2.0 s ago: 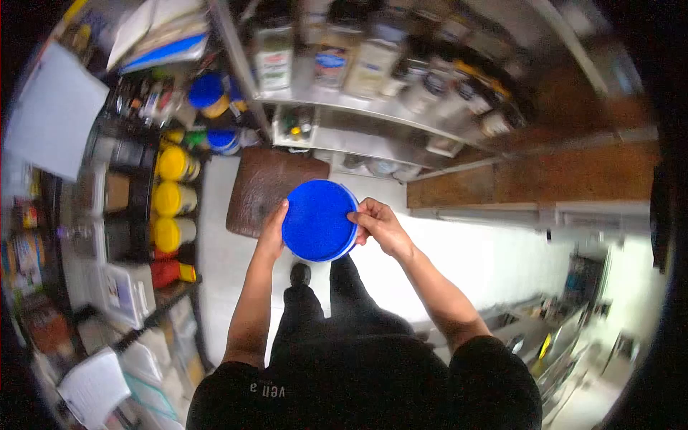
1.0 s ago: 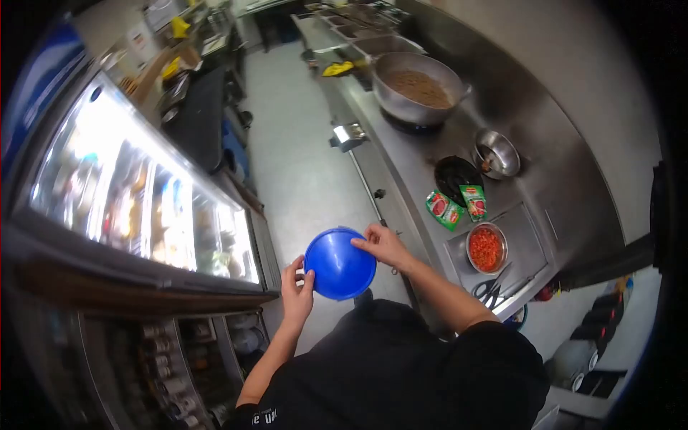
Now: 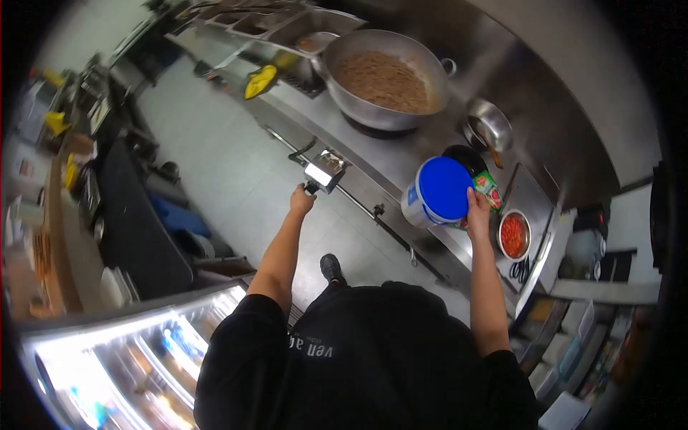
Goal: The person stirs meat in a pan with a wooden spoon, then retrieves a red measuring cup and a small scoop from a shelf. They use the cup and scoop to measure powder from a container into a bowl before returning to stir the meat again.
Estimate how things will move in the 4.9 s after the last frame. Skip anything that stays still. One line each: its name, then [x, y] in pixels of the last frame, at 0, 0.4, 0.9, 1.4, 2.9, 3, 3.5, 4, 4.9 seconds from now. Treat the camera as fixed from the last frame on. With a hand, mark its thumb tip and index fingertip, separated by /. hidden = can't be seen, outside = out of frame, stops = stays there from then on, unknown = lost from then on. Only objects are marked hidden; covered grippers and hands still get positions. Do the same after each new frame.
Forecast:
white tub with blue lid: [439, 192] [451, 194] stops
wooden spoon: [489, 148] [489, 148] [489, 148] [484, 134] [386, 104] [394, 97] [400, 102] [412, 77] [407, 79]
yellow pot holder: [260, 82] [260, 82] [260, 82] [260, 82] [307, 64] [322, 64] stops
left hand: [313, 192]/[301, 180] [315, 188]/[309, 188] [313, 189]/[308, 188] [311, 189]/[291, 182] [304, 52]/[303, 54] [319, 53]/[313, 55] stops
right hand: [472, 184]/[468, 190] [482, 193]/[479, 195] [505, 173]/[510, 178] [485, 142]/[492, 152] [402, 104]/[403, 104] [405, 92]/[405, 92] [410, 103]/[411, 105] [422, 77]/[426, 79] [414, 80]/[415, 81]

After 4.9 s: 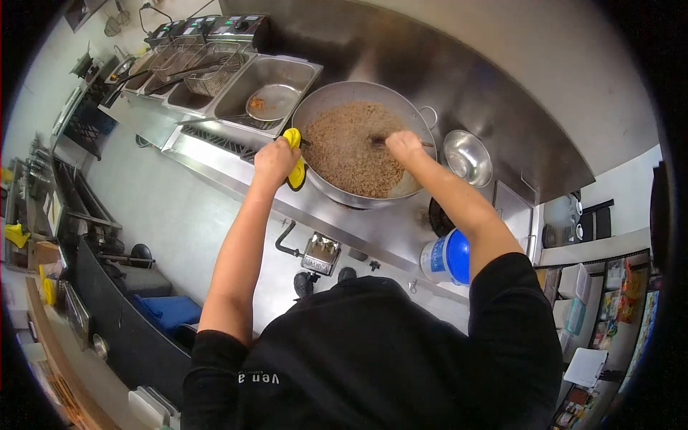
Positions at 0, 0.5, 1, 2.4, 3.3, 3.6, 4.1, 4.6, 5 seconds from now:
wooden spoon: [387, 141] [381, 154] [401, 106] [360, 138] [394, 191] [370, 138] [377, 160] [417, 119] [398, 151]
right hand: [399, 146]/[399, 146] [394, 161]/[394, 161] [415, 106]/[421, 105] [378, 138]/[379, 139] [410, 193]/[412, 195] [383, 138]/[384, 142] [392, 172]/[394, 170] [430, 116]/[437, 114] [418, 151]/[422, 152]

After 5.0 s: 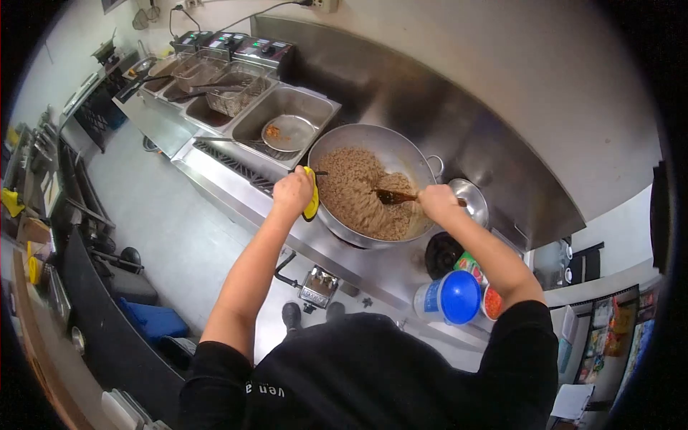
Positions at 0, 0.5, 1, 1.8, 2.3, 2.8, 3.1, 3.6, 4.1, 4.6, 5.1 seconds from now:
wooden spoon: [406, 198] [394, 181] [398, 196] [384, 177] [386, 174] [361, 168] [393, 217] [403, 167] [412, 207] [385, 181] [398, 209]
right hand: [425, 199]/[428, 200] [407, 188]/[408, 186] [411, 209]/[412, 209] [396, 176]/[401, 176] [391, 174]/[399, 171] [376, 167]/[376, 165] [411, 219]/[414, 220] [420, 164]/[423, 164] [438, 209]/[439, 208] [399, 186]/[398, 186] [415, 217]/[416, 217]

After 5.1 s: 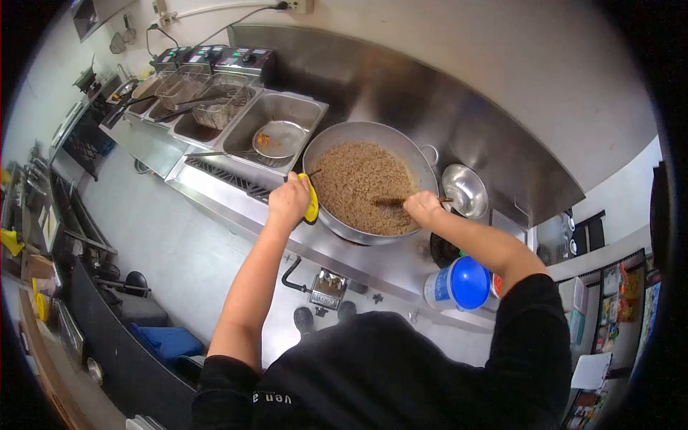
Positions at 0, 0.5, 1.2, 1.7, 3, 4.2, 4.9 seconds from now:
wooden spoon: [398, 202] [417, 149] [381, 143] [368, 128] [384, 205] [400, 224] [400, 216]
right hand: [416, 208]/[417, 208] [432, 141]/[433, 142] [393, 144]/[399, 143] [384, 129]/[384, 129] [407, 197]/[409, 200] [421, 223]/[422, 224] [413, 218]/[414, 218]

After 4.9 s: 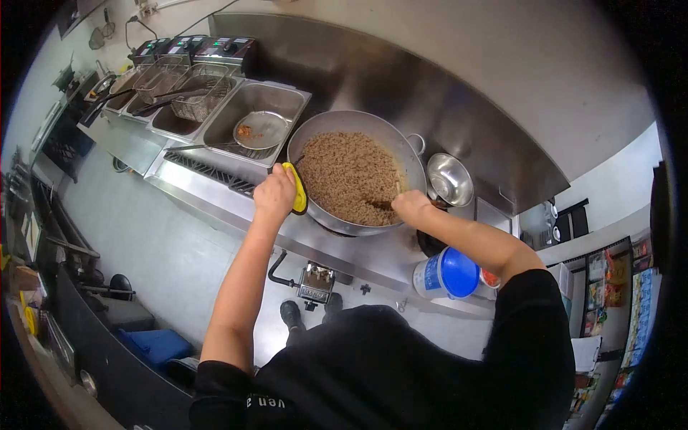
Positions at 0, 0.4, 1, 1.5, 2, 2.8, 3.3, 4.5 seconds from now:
wooden spoon: [388, 205] [401, 156] [395, 180] [383, 151] [397, 165] [478, 192] [454, 201] hidden
yellow pot holder: [297, 188] [298, 192] [302, 191] [300, 191] [300, 194] [396, 284] [410, 273] hidden
left hand: [290, 167]/[278, 172] [294, 173]/[277, 178] [298, 176]/[285, 178] [298, 175]/[284, 176] [302, 178]/[287, 177] [394, 276]/[380, 263] [367, 291]/[350, 275] [90, 298]/[85, 294]
right hand: [402, 207]/[403, 208] [414, 146]/[415, 146] [419, 182]/[420, 183] [398, 145]/[397, 147] [420, 191]/[422, 184] [486, 213]/[482, 219] [463, 197]/[461, 201] [101, 219]/[103, 215]

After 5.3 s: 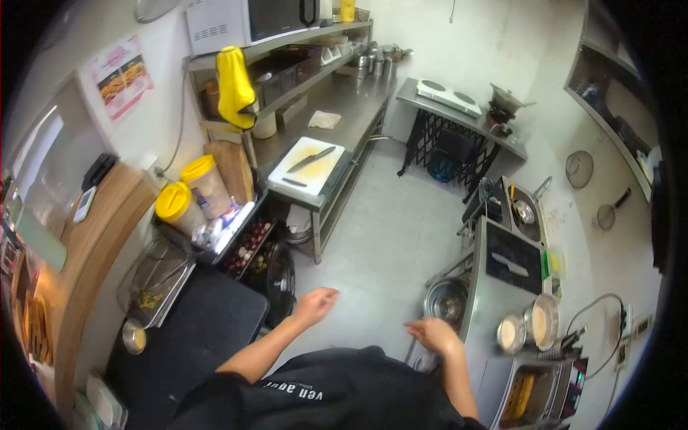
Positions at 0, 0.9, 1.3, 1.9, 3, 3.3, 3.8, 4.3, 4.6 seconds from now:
red measuring cup: hidden hidden hidden [314, 41] [334, 60] [335, 69] [356, 90] [374, 93] [382, 98]
left hand: [336, 296]/[333, 291] [341, 60]/[335, 52] [310, 44]/[305, 38] [317, 40]/[308, 36] [337, 60]/[330, 60] [339, 70]/[341, 73] [360, 90]/[361, 92] [377, 92]/[376, 95] [384, 98]/[382, 100]
right hand: [410, 328]/[408, 321] [417, 118]/[413, 119] [408, 93]/[407, 94] [346, 45]/[341, 40] [346, 62]/[342, 64] [347, 55]/[345, 59] [311, 57]/[309, 60] [304, 46]/[301, 44] [307, 42]/[302, 43]

